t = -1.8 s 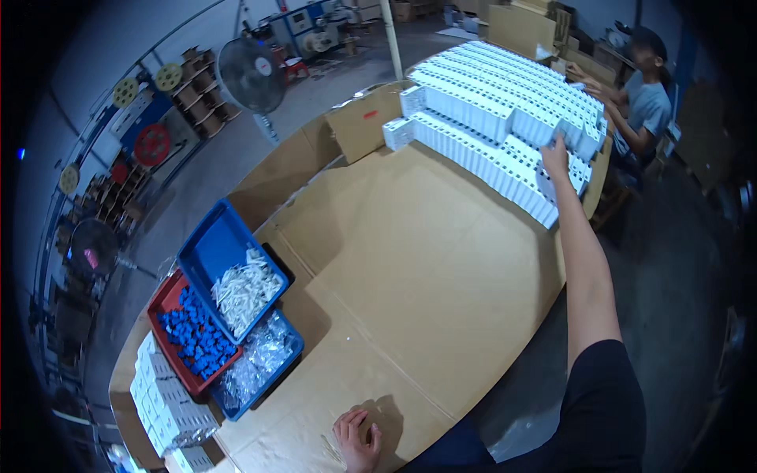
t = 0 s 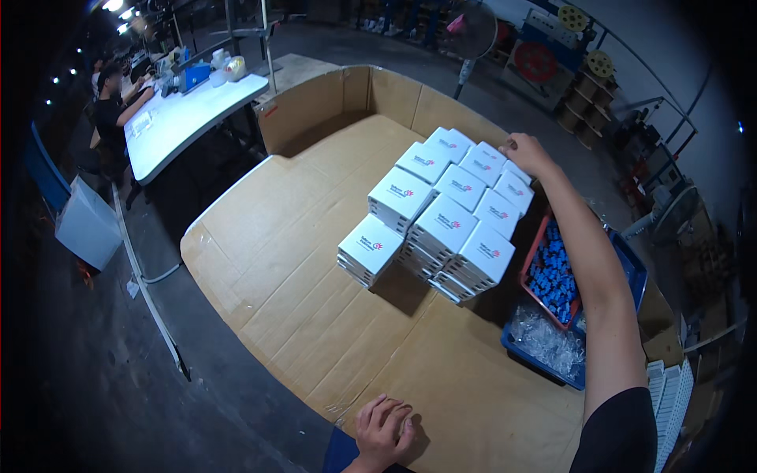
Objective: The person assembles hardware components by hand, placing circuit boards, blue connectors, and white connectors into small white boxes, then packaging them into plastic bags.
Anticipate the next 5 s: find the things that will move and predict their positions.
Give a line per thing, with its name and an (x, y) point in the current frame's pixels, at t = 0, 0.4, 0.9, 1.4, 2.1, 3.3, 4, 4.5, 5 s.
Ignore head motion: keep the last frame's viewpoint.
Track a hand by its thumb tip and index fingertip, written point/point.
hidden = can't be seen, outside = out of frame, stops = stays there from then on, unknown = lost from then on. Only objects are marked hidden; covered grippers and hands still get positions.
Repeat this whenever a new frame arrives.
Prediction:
white plastic box base: (511, 164) (508, 167) (521, 126) (617, 381) (493, 453) (488, 450) (485, 449) (486, 447) (484, 435)
white box lid with logo: (513, 161) (510, 164) (523, 118) (623, 369) (498, 455) (494, 451) (491, 450) (491, 447) (488, 437)
left hand: (408, 421)/(408, 412) (411, 425)/(409, 414) (410, 424)/(410, 416) (393, 404)/(395, 398) (499, 436)/(499, 440) (490, 445)/(488, 428) (486, 445)/(487, 430) (486, 441)/(488, 435) (488, 439)/(485, 407)
right hand: (499, 148)/(509, 143) (483, 153)/(497, 160) (520, 130)/(532, 121) (606, 389)/(643, 358) (499, 459)/(527, 435) outside/(506, 439) (492, 472)/(501, 439) (498, 470)/(499, 436) (480, 461)/(489, 439)

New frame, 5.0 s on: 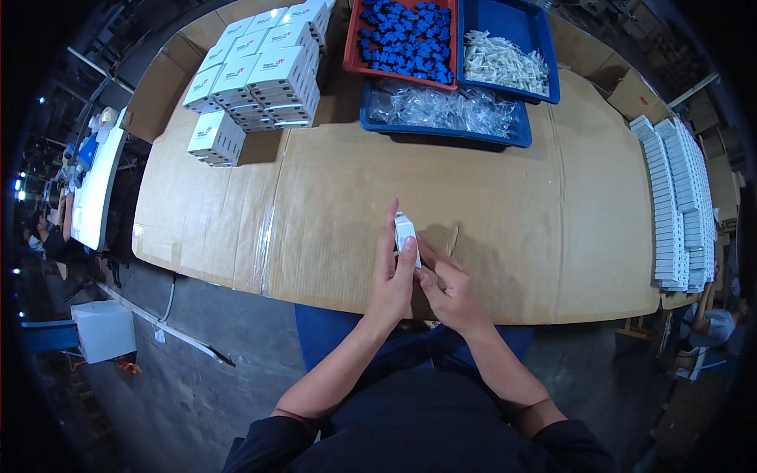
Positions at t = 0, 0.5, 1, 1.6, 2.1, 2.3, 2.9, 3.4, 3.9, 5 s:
white plastic box base: (405, 238) (400, 243) (397, 245) (391, 268) (391, 267) (391, 267) (389, 270) (388, 247) (418, 268) (387, 250)
white box lid with logo: (413, 238) (408, 243) (406, 242) (400, 267) (399, 266) (400, 267) (398, 270) (401, 249) (428, 268) (397, 248)
left hand: (410, 240)/(392, 205) (404, 251)/(388, 214) (405, 259)/(384, 213) (422, 311)/(375, 223) (396, 293)/(384, 234) (394, 292)/(383, 236) (392, 292)/(382, 240) (370, 256)/(379, 213) (406, 251)/(439, 251) (384, 243)/(396, 234)
right hand: (418, 272)/(415, 240) (418, 277)/(415, 248) (431, 263)/(420, 235) (392, 278)/(397, 243) (398, 281)/(397, 255) (401, 280)/(395, 258) (409, 273)/(389, 277) (404, 301)/(415, 238) (412, 306)/(426, 236) (415, 273)/(407, 243)

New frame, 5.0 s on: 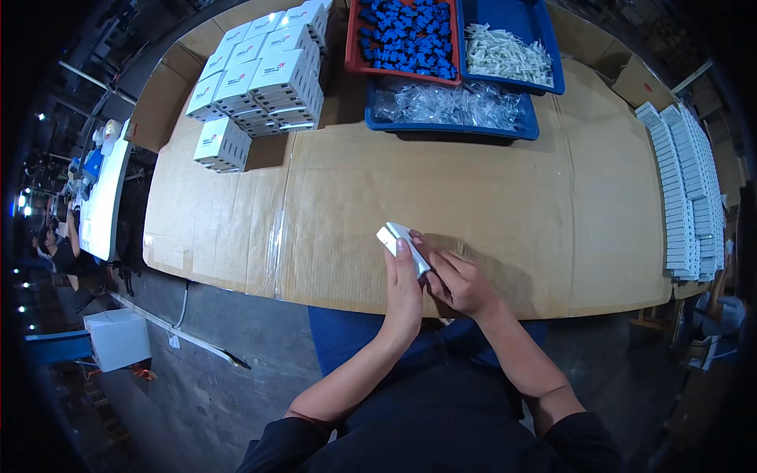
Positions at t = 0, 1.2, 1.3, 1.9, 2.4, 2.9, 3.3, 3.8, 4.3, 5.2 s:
white plastic box base: (399, 250) (426, 248) (417, 243) (415, 252) (417, 267) (444, 272) (431, 266) (424, 268) (424, 268) (435, 262)
white box lid with logo: (409, 247) (434, 246) (429, 241) (426, 251) (432, 265) (454, 271) (440, 264) (433, 267) (433, 268) (446, 263)
left hand: (395, 242)/(408, 232) (441, 281)/(402, 209) (415, 252)/(407, 210) (415, 270)/(410, 220) (420, 296)/(410, 223) (456, 315)/(432, 230) (448, 299)/(418, 224) (431, 290)/(414, 235) (424, 289)/(417, 235) (422, 251)/(455, 247)
right hand: (428, 271)/(418, 241) (433, 256)/(433, 228) (425, 269)/(432, 228) (431, 283)/(431, 246) (453, 244)/(427, 242) (461, 250)/(421, 256) (446, 259)/(430, 242) (433, 274)/(427, 244) (441, 266)/(419, 277) (437, 306)/(443, 236)

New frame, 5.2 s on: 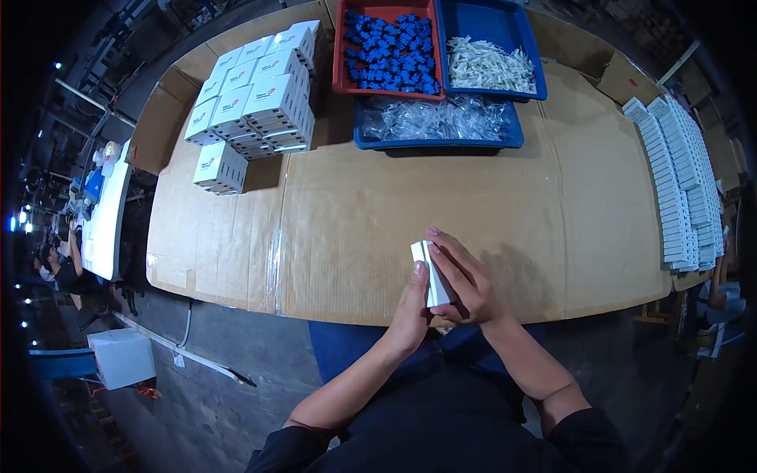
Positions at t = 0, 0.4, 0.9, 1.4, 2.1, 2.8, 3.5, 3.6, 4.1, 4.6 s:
white plastic box base: (426, 273) (436, 255) (401, 253) (397, 257) (400, 267) (423, 263) (408, 265) (407, 266) (406, 268) (423, 289)
white box lid with logo: (436, 273) (445, 253) (411, 253) (406, 256) (410, 265) (432, 260) (418, 266) (416, 267) (417, 269) (433, 290)
left hand: (413, 263)/(445, 257) (440, 286)/(414, 239) (401, 258)/(407, 244) (399, 259)/(414, 251) (399, 264)/(419, 265) (435, 293)/(398, 229) (414, 282)/(402, 234) (410, 283)/(400, 236) (411, 286)/(404, 239) (430, 323)/(410, 241)
right hand: (428, 315)/(431, 248) (462, 283)/(435, 232) (426, 285)/(420, 250) (422, 280)/(416, 251) (427, 286)/(421, 259) (434, 270)/(427, 246) (420, 299)/(423, 259) (420, 300)/(421, 261) (428, 301)/(422, 261) (439, 269)/(411, 271)

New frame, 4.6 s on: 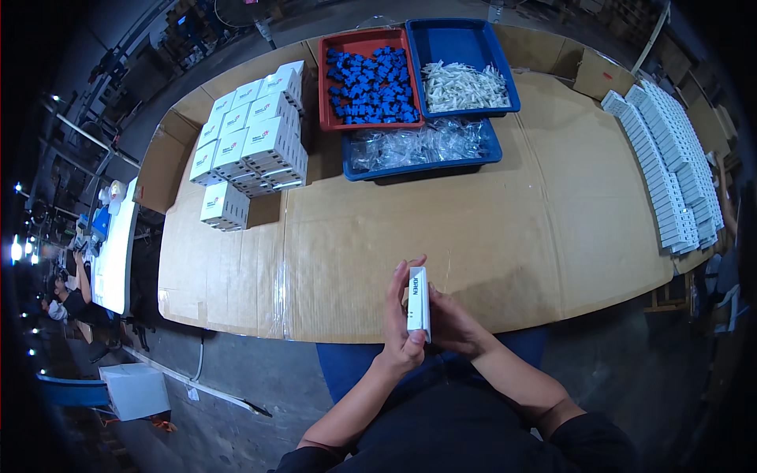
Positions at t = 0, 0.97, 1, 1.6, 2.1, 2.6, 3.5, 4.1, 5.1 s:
white plastic box base: (416, 304) (403, 313) (404, 315) (404, 319) (413, 309) (406, 294) (397, 281) (410, 302) (393, 265)
white box lid with logo: (426, 304) (412, 321) (412, 324) (407, 337) (422, 312) (412, 285) (402, 271) (415, 293) (455, 268)
left hand: (422, 332)/(399, 261) (409, 335)/(396, 278) (403, 337)/(395, 280) (394, 343)/(399, 287) (404, 324)/(408, 275) (413, 316)/(398, 260) (368, 268)/(401, 250) (384, 280)/(429, 273) (397, 305)/(397, 278)
right hand: (431, 284)/(406, 289) (410, 318)/(405, 288) (411, 318)/(405, 290) (416, 324)/(404, 297) (424, 310)/(414, 285) (407, 303)/(410, 272) (411, 319)/(419, 252) (415, 334)/(404, 281) (452, 308)/(455, 284)

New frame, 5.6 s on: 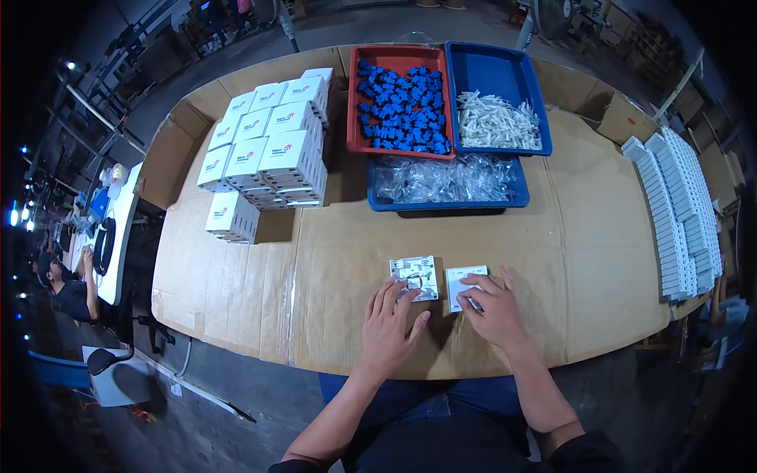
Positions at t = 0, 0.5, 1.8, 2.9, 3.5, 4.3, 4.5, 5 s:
small clear plastic bag of hardware: hidden (443, 196) (430, 298) (446, 307) (432, 297) (431, 309) (431, 307) (447, 309)
left hand: (424, 314)/(415, 291) (423, 317)/(412, 295) (406, 289)/(410, 289) (439, 312)/(434, 304) (427, 307)/(423, 306) (419, 297)/(429, 292) (411, 297)/(417, 293) (443, 326)/(443, 293)
right hand: (462, 303)/(463, 297) (442, 202)/(441, 195) (449, 293)/(443, 291) (447, 295)/(448, 299) (439, 298)/(445, 287) (436, 313)/(432, 302) (440, 309)/(434, 307) (450, 307)/(443, 299)

